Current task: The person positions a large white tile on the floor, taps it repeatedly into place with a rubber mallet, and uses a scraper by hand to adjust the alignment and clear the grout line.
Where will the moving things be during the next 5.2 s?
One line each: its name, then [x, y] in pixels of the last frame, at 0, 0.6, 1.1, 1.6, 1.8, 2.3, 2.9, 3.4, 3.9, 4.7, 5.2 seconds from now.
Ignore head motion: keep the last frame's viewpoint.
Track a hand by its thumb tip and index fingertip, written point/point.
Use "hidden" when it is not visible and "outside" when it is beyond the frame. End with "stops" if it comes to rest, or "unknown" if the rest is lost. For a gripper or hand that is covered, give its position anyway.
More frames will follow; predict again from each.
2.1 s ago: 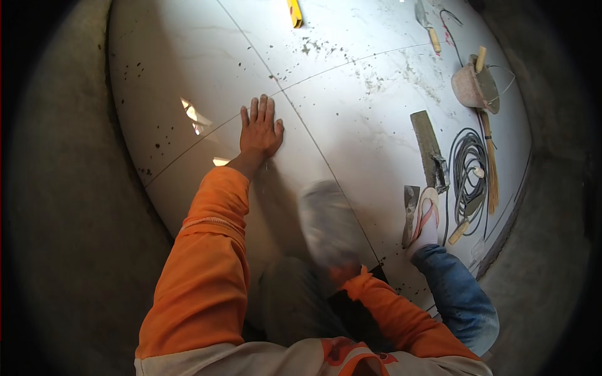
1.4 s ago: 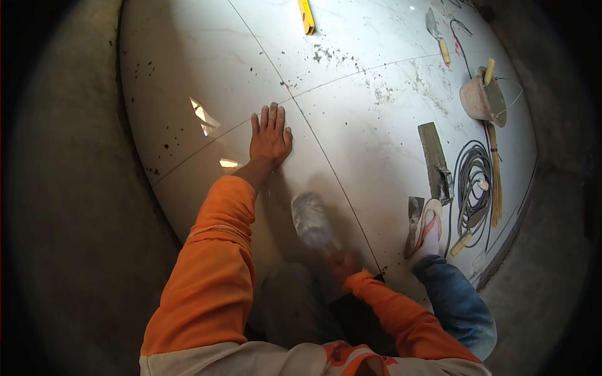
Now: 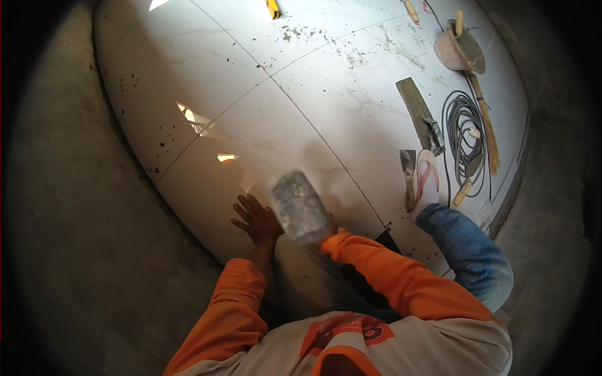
rubber mallet with wooden handle: [301, 209] [273, 182] [266, 183] [271, 166] [271, 167] [283, 161] [247, 122] [213, 141] [206, 132] [275, 174] [267, 184]
left hand: [264, 212]/[245, 198] [264, 209]/[244, 197] [267, 208]/[248, 195] [275, 207]/[257, 190] [277, 206]/[259, 188] [276, 205]/[258, 188] [273, 205]/[255, 188] [271, 206]/[252, 189] [265, 211]/[246, 193] [277, 206]/[259, 188] [280, 205]/[260, 185]
right hand: [307, 227]/[313, 225] [305, 216]/[311, 215] [301, 211]/[307, 209] [302, 196]/[309, 197] [301, 189]/[308, 187] [309, 190]/[314, 191] [294, 175]/[299, 177] [279, 187]/[286, 185] [280, 184]/[285, 185] [312, 191]/[318, 194] [297, 190]/[302, 187]

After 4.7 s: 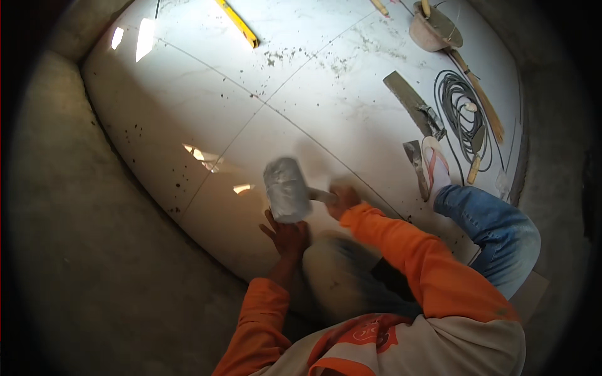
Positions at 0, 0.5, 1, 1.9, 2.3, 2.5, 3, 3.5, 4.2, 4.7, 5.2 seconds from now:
rubber mallet with wooden handle: [292, 191] [285, 201] [298, 183] [348, 91] [364, 108] [367, 112] [360, 96] [353, 83] hidden hidden [385, 129]
left hand: [299, 222]/[279, 207] [302, 220]/[280, 204] [298, 220]/[277, 206] [298, 127]/[276, 112] [409, 242]/[409, 226] [416, 264]/[422, 248] [251, 210]/[228, 206] [327, 305]/[305, 312] [285, 289]/[267, 290] [291, 292]/[272, 290] [249, 223]/[224, 222]
right hand: [330, 201]/[337, 202] [315, 202]/[319, 198] [332, 196]/[338, 196] [372, 125]/[384, 132] [367, 121]/[377, 125] [374, 123]/[383, 127] [370, 124]/[379, 129] [375, 116]/[387, 119] [371, 117]/[383, 118] [376, 121]/[385, 126] [399, 266]/[401, 242]

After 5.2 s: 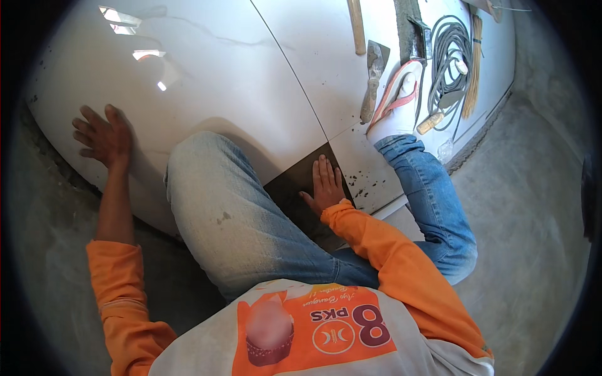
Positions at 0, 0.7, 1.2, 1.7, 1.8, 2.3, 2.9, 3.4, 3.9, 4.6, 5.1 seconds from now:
rubber mallet with wooden handle: [356, 19] outside [225, 17] [166, 16] [116, 61] [190, 29] [364, 19] outside [180, 37] [224, 18] [395, 5]
left hand: [111, 106]/[83, 107] [88, 74]/[64, 78] [81, 60]/[58, 63] unknown
right hand: [304, 191]/[315, 162] outside [229, 74]/[246, 73] [177, 73]/[194, 70] [124, 116]/[147, 106] [217, 67]/[236, 62] [224, 77]/[233, 68] [188, 76]/[210, 82] [187, 99]/[216, 96] [228, 76]/[240, 87] [257, 49]/[250, 68]

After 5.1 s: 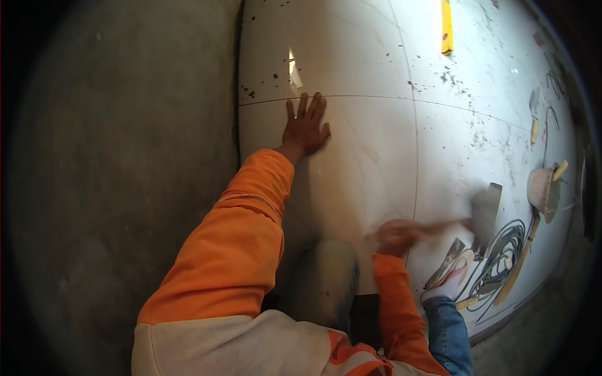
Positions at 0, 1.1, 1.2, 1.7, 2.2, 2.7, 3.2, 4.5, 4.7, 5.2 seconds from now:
rubber mallet with wooden handle: [478, 219] [400, 180] [354, 165] [379, 188] [394, 199] [373, 209] [291, 203] [366, 128] [348, 201] [375, 155]
left hand: [330, 124]/[326, 97] [321, 128]/[317, 102] [319, 128]/[315, 102] [321, 126]/[318, 100] [323, 126]/[319, 99] [320, 128]/[316, 102] [301, 220]/[291, 199] [305, 222]/[292, 199] [311, 214]/[298, 188] [314, 206]/[302, 180]
right hand: [404, 220]/[395, 228] [386, 224]/[379, 235] [376, 227]/[378, 238] [387, 230]/[384, 236] [383, 234]/[384, 247] [368, 252]/[371, 253] [313, 252]/[323, 244] [347, 199]/[353, 201] [345, 220]/[352, 218] [364, 196]/[370, 200]

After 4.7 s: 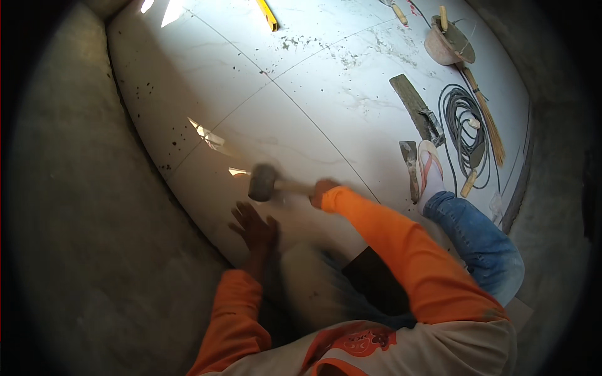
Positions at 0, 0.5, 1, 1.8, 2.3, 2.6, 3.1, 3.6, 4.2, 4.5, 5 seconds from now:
rubber mallet with wooden handle: [268, 183] [257, 137] [217, 118] [127, 200] [217, 209] [222, 215] [287, 106] [342, 82] [342, 82] [342, 82] hidden
left hand: [264, 219]/[241, 207] [265, 212]/[241, 200] [256, 212]/[232, 200] [250, 214]/[229, 203] [253, 211]/[237, 198] [252, 211]/[230, 201] unknown
right hand: [281, 200]/[290, 195] [276, 170]/[287, 171] [261, 165]/[270, 166] [212, 217]/[224, 196] [246, 195]/[260, 182] [243, 187]/[256, 180] [313, 151]/[320, 154] [280, 98]/[284, 90] [170, 69]/[171, 76] [162, 76]/[164, 83] [248, 13]/[249, 19]

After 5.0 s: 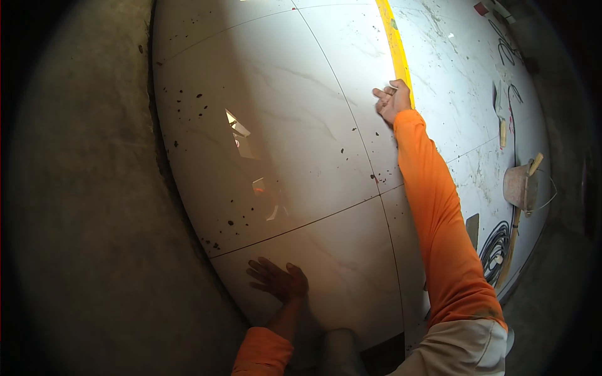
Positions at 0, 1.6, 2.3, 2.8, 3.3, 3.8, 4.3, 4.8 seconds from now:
rubber mallet with wooden handle: hidden [371, 309] [317, 320] [429, 230] [447, 198] [449, 197] stops
small metal scraper: [438, 297] [438, 297] [438, 297] [438, 297] [438, 297] [438, 297] [455, 299] [462, 297]
left hand: [290, 265]/[259, 259] [314, 233]/[303, 211] [299, 240]/[286, 221] [300, 239]/[286, 219] [312, 220]/[294, 199] [394, 266]/[396, 246] [389, 335]/[399, 322] [393, 341]/[388, 341]
right hand: [396, 74]/[390, 80] [386, 351]/[384, 339] [358, 319]/[363, 310] [431, 260]/[433, 266] [447, 226]/[450, 231] [444, 236]/[454, 231] [435, 297]/[448, 293] [454, 294]/[465, 287]

